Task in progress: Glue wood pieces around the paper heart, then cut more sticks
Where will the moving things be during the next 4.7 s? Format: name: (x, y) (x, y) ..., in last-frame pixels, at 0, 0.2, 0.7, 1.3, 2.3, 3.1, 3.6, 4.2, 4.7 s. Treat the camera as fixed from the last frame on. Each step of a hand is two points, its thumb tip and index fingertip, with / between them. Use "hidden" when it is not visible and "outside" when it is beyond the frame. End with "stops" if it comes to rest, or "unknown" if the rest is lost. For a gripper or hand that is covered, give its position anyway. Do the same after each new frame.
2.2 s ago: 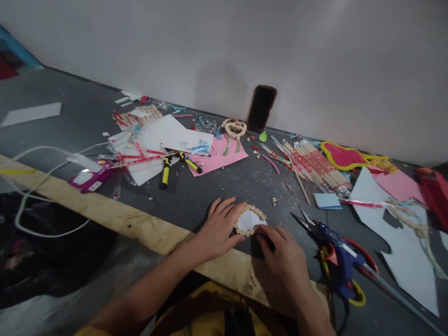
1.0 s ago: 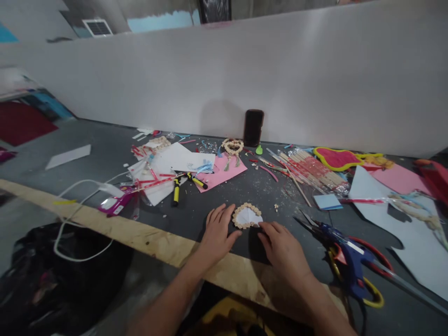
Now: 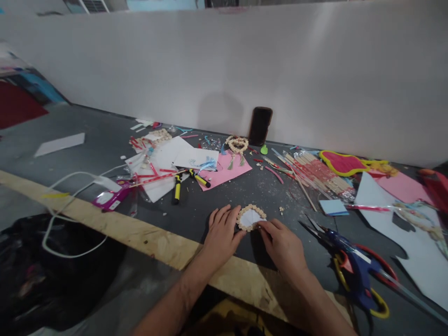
blue hot glue gun: (355, 261) (355, 261) (355, 261) (355, 261) (355, 261) (355, 261) (363, 268) (399, 289) (420, 314)
left hand: (242, 229)/(241, 208) (242, 230)/(241, 209) (243, 230)/(241, 208) (242, 230)/(241, 209) (243, 230)/(241, 208) (231, 220)/(228, 205) (271, 263)/(277, 243) (285, 287)/(299, 277) (318, 295)/(328, 286)
right hand: (262, 228)/(257, 224) (263, 227)/(257, 224) (263, 227)/(258, 224) (262, 228)/(258, 226) (262, 229)/(258, 228) (284, 271)/(274, 261) (358, 290)/(363, 290) (395, 307)/(394, 301) outside/(417, 322)

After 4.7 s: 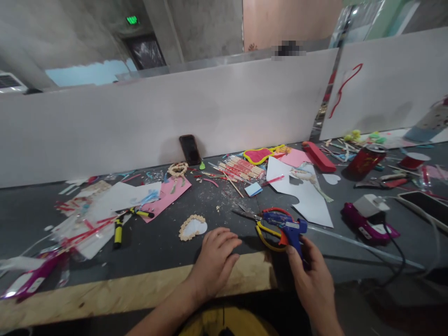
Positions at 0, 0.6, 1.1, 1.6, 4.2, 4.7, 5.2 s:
blue hot glue gun: (290, 230) (272, 231) (306, 220) stops
scissors with red and yellow handles: (262, 225) (262, 225) (262, 225) (262, 225) hidden (277, 234) (277, 236)
left hand: (234, 254)/(241, 243) (211, 258)/(218, 247) (191, 239)/(185, 214) (179, 233)/(176, 213) (194, 230)/(200, 224) (228, 185)/(235, 179) (238, 186)/(240, 187)
right hand: (292, 249)/(297, 237) (275, 260)/(279, 236) (304, 237)/(314, 221) (307, 236)/(312, 226) unknown

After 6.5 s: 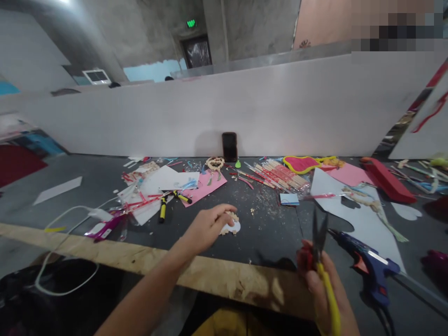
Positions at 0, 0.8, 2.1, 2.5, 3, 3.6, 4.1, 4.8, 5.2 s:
scissors with red and yellow handles: (317, 261) (263, 261) (263, 260) (263, 259) (263, 260) (264, 260) (263, 262) (269, 266) (266, 266)
thin wooden stick: (227, 217) (234, 242) (240, 249) (239, 247) (238, 252) (240, 250) (238, 254) (241, 254) (238, 256)
left hand: (229, 213)/(235, 211) (246, 241)/(246, 245) (246, 250)/(250, 251) (247, 250)/(250, 251) (250, 260)/(249, 255) (248, 250)/(250, 252) (253, 258)/(251, 257) (251, 257)/(254, 258) (251, 265)/(252, 263)
right hand: (303, 268)/(304, 245) (259, 280)/(259, 244) (260, 269)/(258, 247) (260, 266)/(258, 246) (258, 275)/(258, 248) (257, 272)/(259, 247) (261, 270)/(259, 251) (268, 273)/(272, 260) (268, 283)/(268, 260)

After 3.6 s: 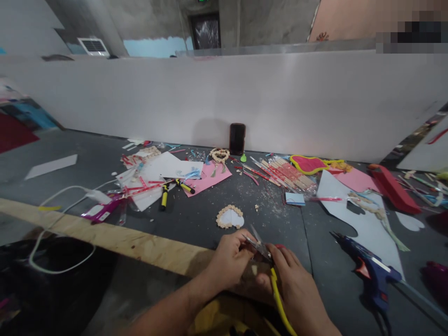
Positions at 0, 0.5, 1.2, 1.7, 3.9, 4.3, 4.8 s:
scissors with red and yellow handles: (270, 259) (268, 260) (271, 265) (269, 265) (304, 183) stops
thin wooden stick: (249, 248) (246, 252) (248, 252) (245, 254) (220, 235) (219, 240) (240, 246)
red-handled pruning shears: hidden hidden outside outside hidden hidden (265, 250)
left hand: (257, 249)/(258, 251) (263, 257)/(260, 256) (258, 255)/(261, 257) (259, 264)/(260, 263) (226, 229)/(222, 239) (225, 233)/(221, 242) (260, 255)/(264, 253)
right hand: (263, 270)/(265, 246) (266, 269)/(265, 250) (273, 272)/(277, 259) (272, 281)/(274, 259) unknown

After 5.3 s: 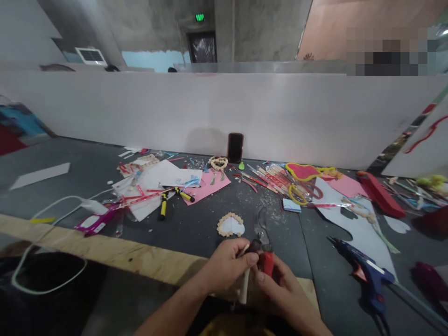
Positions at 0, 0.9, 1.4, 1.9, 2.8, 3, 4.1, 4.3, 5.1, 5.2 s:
thin wooden stick: (242, 252) (237, 248) (234, 249) (236, 250) (238, 262) (234, 270) (245, 251) stops
red-handled pruning shears: (260, 250) (267, 258) (263, 262) (267, 267) (276, 273) (276, 273) (279, 267) (281, 269) (284, 265) (284, 265)
left hand: (261, 255)/(256, 265) (248, 240)/(250, 246) (250, 244)/(248, 249) (251, 246)/(252, 252) (261, 256)/(254, 261) (263, 253)/(260, 260) (263, 246)/(265, 254) (262, 244)/(262, 254) (262, 240)/(260, 248) (263, 240)/(260, 248)
right hand: (260, 271)/(254, 257) (281, 291)/(267, 267) (275, 294)/(263, 274) (278, 289)/(276, 254) (291, 300)/(274, 259) (290, 298)/(275, 264) (291, 298)/(275, 261) (289, 294)/(274, 262) (285, 290)/(270, 264) (286, 288)/(270, 260)

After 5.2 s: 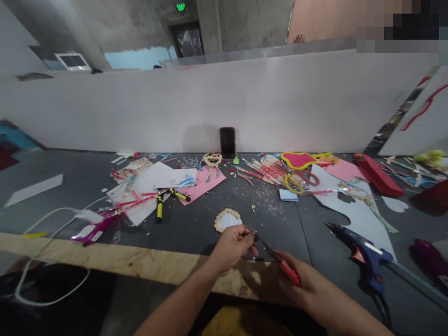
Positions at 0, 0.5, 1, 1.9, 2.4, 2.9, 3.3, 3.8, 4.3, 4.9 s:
thin wooden stick: (242, 242) (235, 254) (236, 249) (230, 265) (229, 266) (232, 269) (234, 267) (237, 265) (239, 268) (236, 255)
red-handled pruning shears: (276, 257) (271, 255) (270, 253) (277, 255) (273, 251) (273, 253) (273, 250) (276, 237) (281, 232) (301, 232)
left hand: (258, 232)/(256, 240) (257, 239)/(259, 243) (257, 235)/(258, 241) (257, 236)/(251, 240) (257, 238)/(251, 238) (257, 238)/(251, 239) (258, 231)/(250, 235) (253, 227)/(250, 231) (258, 230)/(254, 234) (255, 227)/(254, 228)
right hand: (283, 277)/(267, 251) (290, 280)/(272, 243) (289, 278)/(272, 242) (282, 276)/(268, 251) (280, 272)/(268, 246) (282, 276)/(269, 243) (279, 268)/(264, 243) (282, 258)/(279, 246) (285, 243)/(276, 238) (302, 246)/(290, 237)

